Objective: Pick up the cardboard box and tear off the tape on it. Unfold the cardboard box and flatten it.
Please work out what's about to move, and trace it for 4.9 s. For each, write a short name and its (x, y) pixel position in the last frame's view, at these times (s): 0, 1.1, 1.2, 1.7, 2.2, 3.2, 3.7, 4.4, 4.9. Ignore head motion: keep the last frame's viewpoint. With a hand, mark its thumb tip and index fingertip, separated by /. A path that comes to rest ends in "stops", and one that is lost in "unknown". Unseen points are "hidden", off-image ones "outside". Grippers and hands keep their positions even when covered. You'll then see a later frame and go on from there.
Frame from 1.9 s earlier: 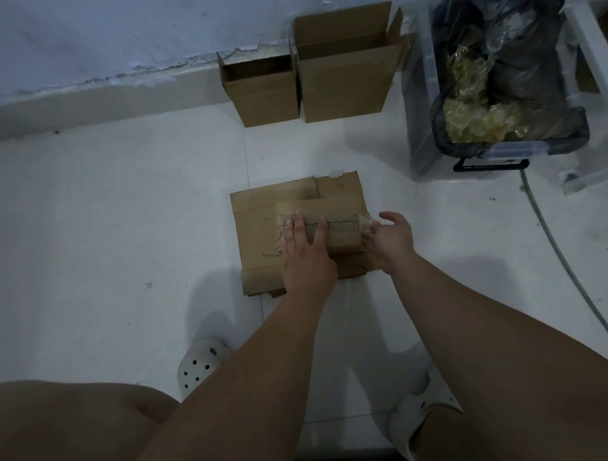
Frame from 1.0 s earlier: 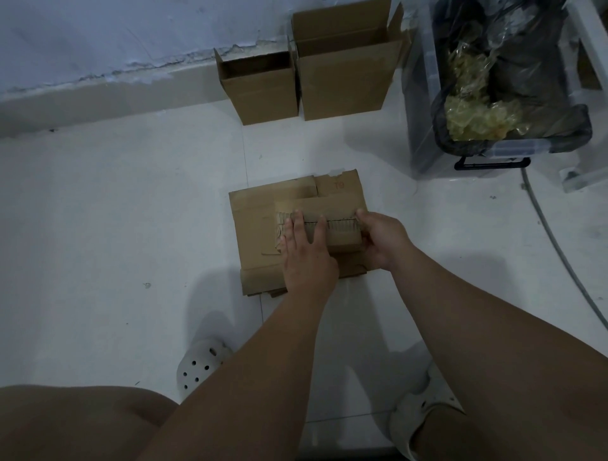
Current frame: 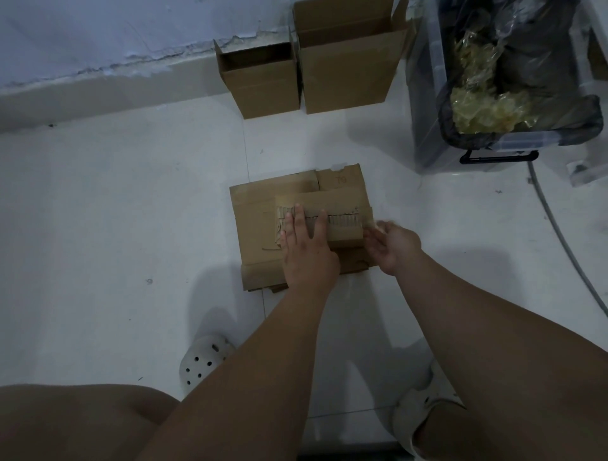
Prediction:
small cardboard box with zigzag seam: (320, 218) (319, 215) (320, 214) (322, 209) (326, 204) (327, 206) (325, 207) (345, 216) (321, 193)
strip of clear tape: (373, 227) (363, 190) (370, 188) (432, 115) (477, 114) hidden hidden hidden hidden
left hand: (326, 248)/(319, 206) (325, 244)/(320, 204) (325, 241)/(321, 202) (321, 219)/(321, 186) (328, 215)/(316, 187) (325, 220)/(324, 217) (334, 211)/(312, 166) (351, 261)/(364, 240) (326, 216)/(308, 202)
right hand: (381, 225)/(373, 222) (364, 185)/(377, 177) (372, 181)/(381, 182) (433, 116)/(428, 112) (481, 119)/(477, 114) (374, 178)/(369, 185) (359, 188)/(369, 175) (379, 213)/(384, 203) (394, 178)/(378, 157)

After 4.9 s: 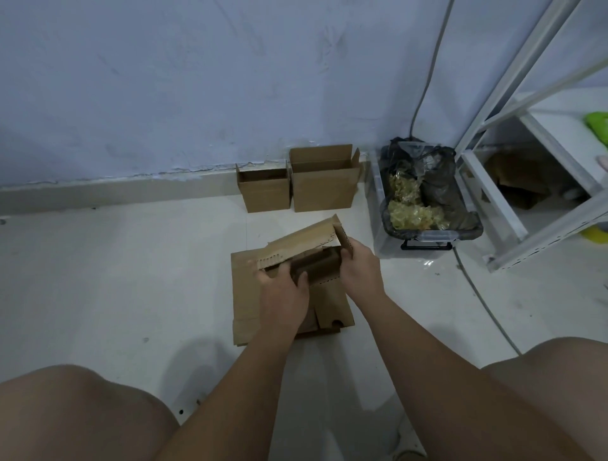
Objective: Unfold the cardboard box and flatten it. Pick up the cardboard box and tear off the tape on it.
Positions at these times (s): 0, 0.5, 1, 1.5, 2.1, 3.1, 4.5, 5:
small cardboard box with zigzag seam: (302, 257) (310, 244) (302, 247) (284, 243) (292, 276) (294, 281) (273, 270) (273, 270)
small plain cardboard box: (264, 188) (264, 188) (264, 188) (264, 188) (264, 188) (264, 188) (272, 195) (291, 211)
left hand: (305, 271)/(293, 263) (280, 270)/(274, 245) (242, 240)/(265, 245) (256, 249)/(260, 249) (253, 303)/(252, 303) (283, 280)/(280, 283) (256, 200)/(267, 195) (282, 237)/(280, 233)
right hand: (347, 249)/(338, 237) (352, 241)/(341, 228) (349, 243)/(337, 224) (316, 259)/(318, 252) (349, 291)/(331, 275) (310, 314)/(308, 285) (306, 311)/(298, 288) (322, 212)/(327, 216)

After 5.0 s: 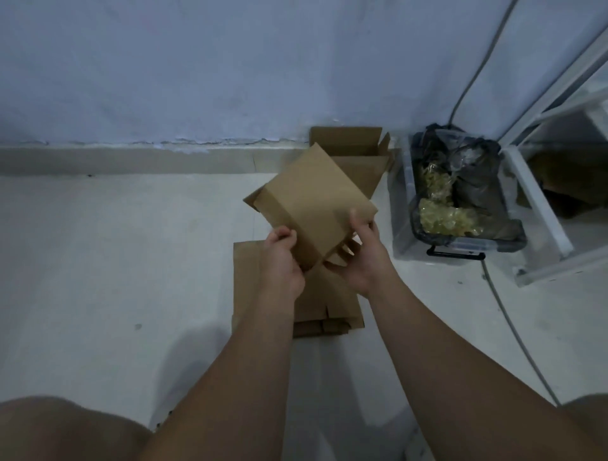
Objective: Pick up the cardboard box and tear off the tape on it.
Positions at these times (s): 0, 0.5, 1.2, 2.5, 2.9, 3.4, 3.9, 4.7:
small plain cardboard box: (312, 204) (324, 260) (329, 285) (329, 287) stops
left hand: (298, 234)/(297, 231) (257, 228)/(281, 243) (295, 273)/(288, 278) (307, 277)/(301, 290) (305, 276)/(291, 283) (305, 277)/(292, 289) stops
right hand: (350, 210)/(351, 213) (348, 298)/(360, 233) (356, 279)/(357, 269) (354, 284)/(357, 272) (352, 286)/(358, 287) (354, 289)/(353, 288) (356, 290)/(355, 289) (356, 291)/(355, 294)

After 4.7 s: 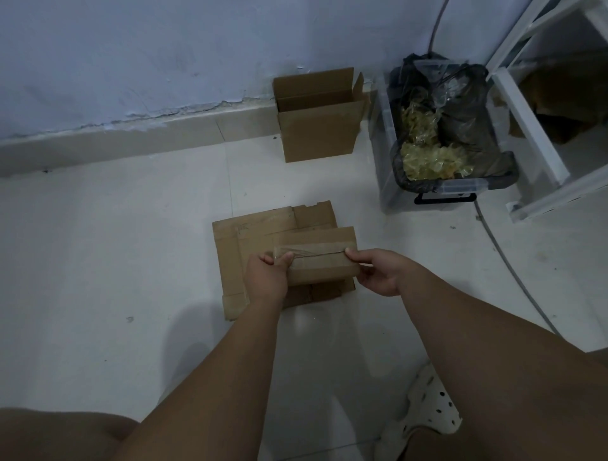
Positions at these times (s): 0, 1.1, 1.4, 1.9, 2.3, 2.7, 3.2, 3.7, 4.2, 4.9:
small plain cardboard box: (315, 256) (318, 254) (311, 255) (303, 259) (303, 257) (307, 258) (305, 258) (305, 257) (305, 257) (300, 253)
strip of clear tape: (315, 253) (315, 253) (315, 253) (315, 253) (315, 253) (315, 253) (315, 253) (310, 248) (309, 248) (302, 245)
left hand: (287, 250)/(271, 263) (291, 248)/(275, 260) (319, 264)/(330, 229) (336, 281)/(335, 232) (334, 279)/(336, 231) (352, 276)/(337, 229) (348, 268)/(335, 229) (348, 267)/(332, 228) (347, 266)/(334, 228) (345, 255)/(338, 250)
right hand: (341, 253)/(341, 257) (359, 264)/(347, 258) (357, 262)/(336, 263) (341, 264)/(334, 266) (346, 261)/(335, 266) (353, 264)/(345, 270) (345, 265)/(350, 259) (350, 264)/(346, 264) (356, 252)/(354, 257) (343, 237)/(346, 239)

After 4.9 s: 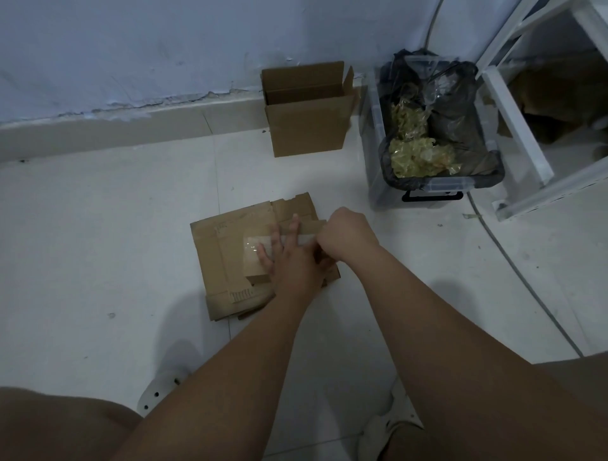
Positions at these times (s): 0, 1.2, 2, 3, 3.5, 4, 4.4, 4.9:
strip of clear tape: (283, 242) (268, 242) (270, 244) (281, 237) (258, 218) (228, 235) (236, 235) (232, 230)
left hand: (331, 252)/(324, 246) (309, 243)/(303, 224) (313, 236)/(311, 241) (274, 228)/(282, 236) (281, 234)/(263, 216) (270, 233)/(256, 241) (240, 227)/(231, 236) (217, 238)/(220, 225)
right hand: (328, 234)/(332, 236) (323, 258)/(318, 236) (319, 248)/(316, 238) (299, 253)/(304, 226) (293, 252)/(300, 220) (280, 269)/(277, 224) (291, 260)/(289, 221) (295, 261)/(294, 220)

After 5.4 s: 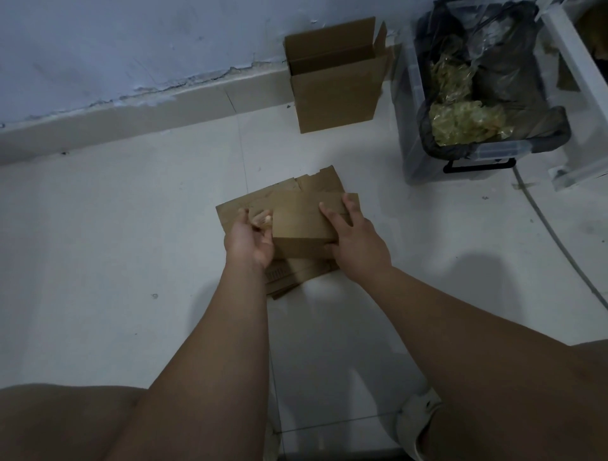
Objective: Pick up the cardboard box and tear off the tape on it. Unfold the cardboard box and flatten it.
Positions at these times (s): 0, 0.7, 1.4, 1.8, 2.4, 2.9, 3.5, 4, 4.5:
strip of clear tape: (262, 219) (267, 215) (298, 191) (321, 201) (363, 184) (415, 128) (450, 128) hidden hidden
left hand: (248, 210)/(256, 209) (260, 211)/(271, 217) (300, 180)/(291, 198) (317, 202)/(307, 182) (303, 197)/(310, 188) (300, 197)/(316, 192) (303, 197)/(314, 194) (334, 226)/(309, 196) (311, 242)/(302, 228)
right hand: (328, 242)/(323, 200) (328, 241)/(327, 200) (332, 240)/(324, 199) (317, 232)/(330, 198) (359, 177)/(361, 167) (411, 131)/(417, 131) (452, 137)/(448, 128) (366, 214)/(360, 202) (349, 215)/(346, 221)

